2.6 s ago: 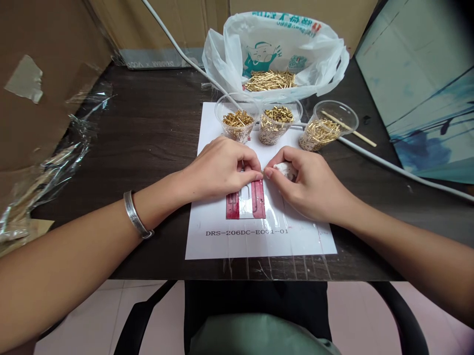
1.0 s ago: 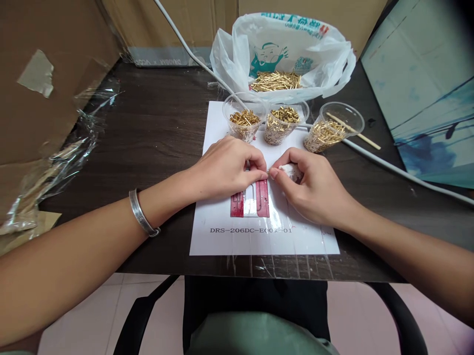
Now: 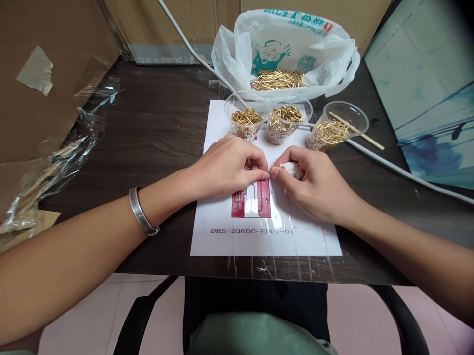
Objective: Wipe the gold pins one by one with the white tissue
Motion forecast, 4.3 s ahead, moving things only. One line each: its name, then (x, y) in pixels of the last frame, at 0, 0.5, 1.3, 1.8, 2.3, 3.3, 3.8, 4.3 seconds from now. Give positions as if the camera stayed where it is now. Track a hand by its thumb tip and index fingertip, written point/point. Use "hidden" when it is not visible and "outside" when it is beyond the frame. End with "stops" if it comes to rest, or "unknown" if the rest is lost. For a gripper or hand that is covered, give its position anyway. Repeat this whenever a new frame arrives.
crumpled white tissue: (292, 170) (292, 171) (371, 97) (357, 103) (354, 103) (313, 156) (308, 159) (305, 163)
right hand: (273, 171)/(274, 176) (273, 173)/(273, 177) (335, 110)/(341, 116) (329, 128)/(329, 122) (325, 125)/(330, 122) (280, 162)/(277, 168) (275, 170)/(277, 164) (275, 169)/(274, 170)

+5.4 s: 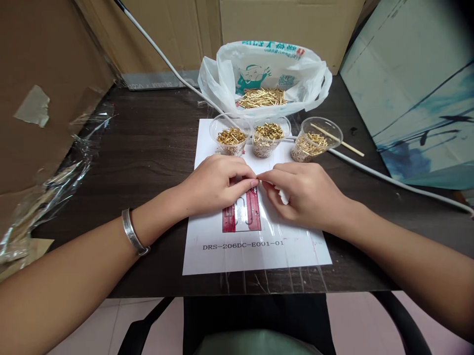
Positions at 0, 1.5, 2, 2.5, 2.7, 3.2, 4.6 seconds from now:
crumpled white tissue: (284, 196) (280, 195) (297, 217) (353, 288) (290, 162) (283, 172) hidden

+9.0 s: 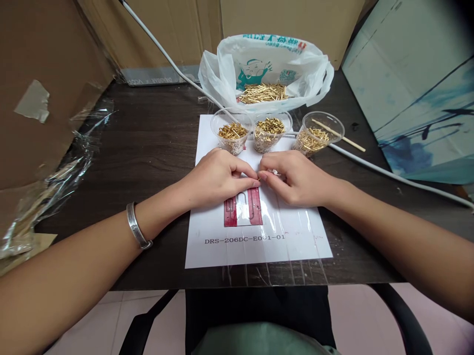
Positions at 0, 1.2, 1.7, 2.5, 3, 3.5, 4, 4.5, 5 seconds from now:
left hand: (258, 183)/(257, 184) (257, 182)/(259, 185) (256, 183)/(257, 186) (257, 182)/(259, 186) (255, 181)/(256, 185) (251, 170)/(245, 187) (257, 166)/(245, 189) (253, 182)/(254, 186) (251, 169)/(244, 184)

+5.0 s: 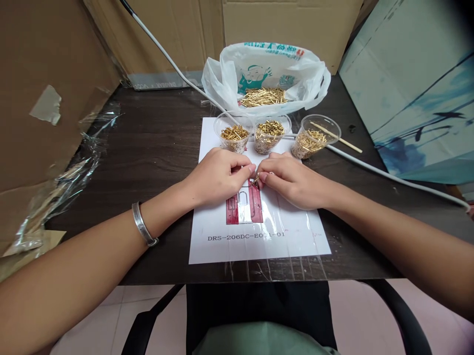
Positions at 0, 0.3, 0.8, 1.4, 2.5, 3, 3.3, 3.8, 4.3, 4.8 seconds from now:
crumpled white tissue: hidden hidden hidden (298, 162) (294, 167) (303, 177) (305, 175) (303, 163) (300, 163) (264, 78)
gold pin: (256, 178) (260, 171) (267, 164) (268, 159) (267, 161) (266, 168) (264, 170) (265, 165) (264, 167) (233, 92)
left hand: (252, 169)/(246, 184) (253, 164)/(251, 180) (261, 172)/(260, 175) (261, 165)/(262, 167) (262, 166)/(263, 166) (267, 172)/(267, 173) (270, 177)/(266, 172) (262, 167)/(263, 165) (258, 164)/(260, 168) (259, 174)/(262, 177)
right hand: (258, 175)/(266, 189) (266, 165)/(270, 182) (276, 165)/(272, 171) (278, 165)/(275, 164) (276, 169)/(272, 164) (278, 173)/(271, 171) (275, 173)/(270, 174) (273, 165)/(271, 171) (271, 169)/(270, 175) (238, 92)/(245, 105)

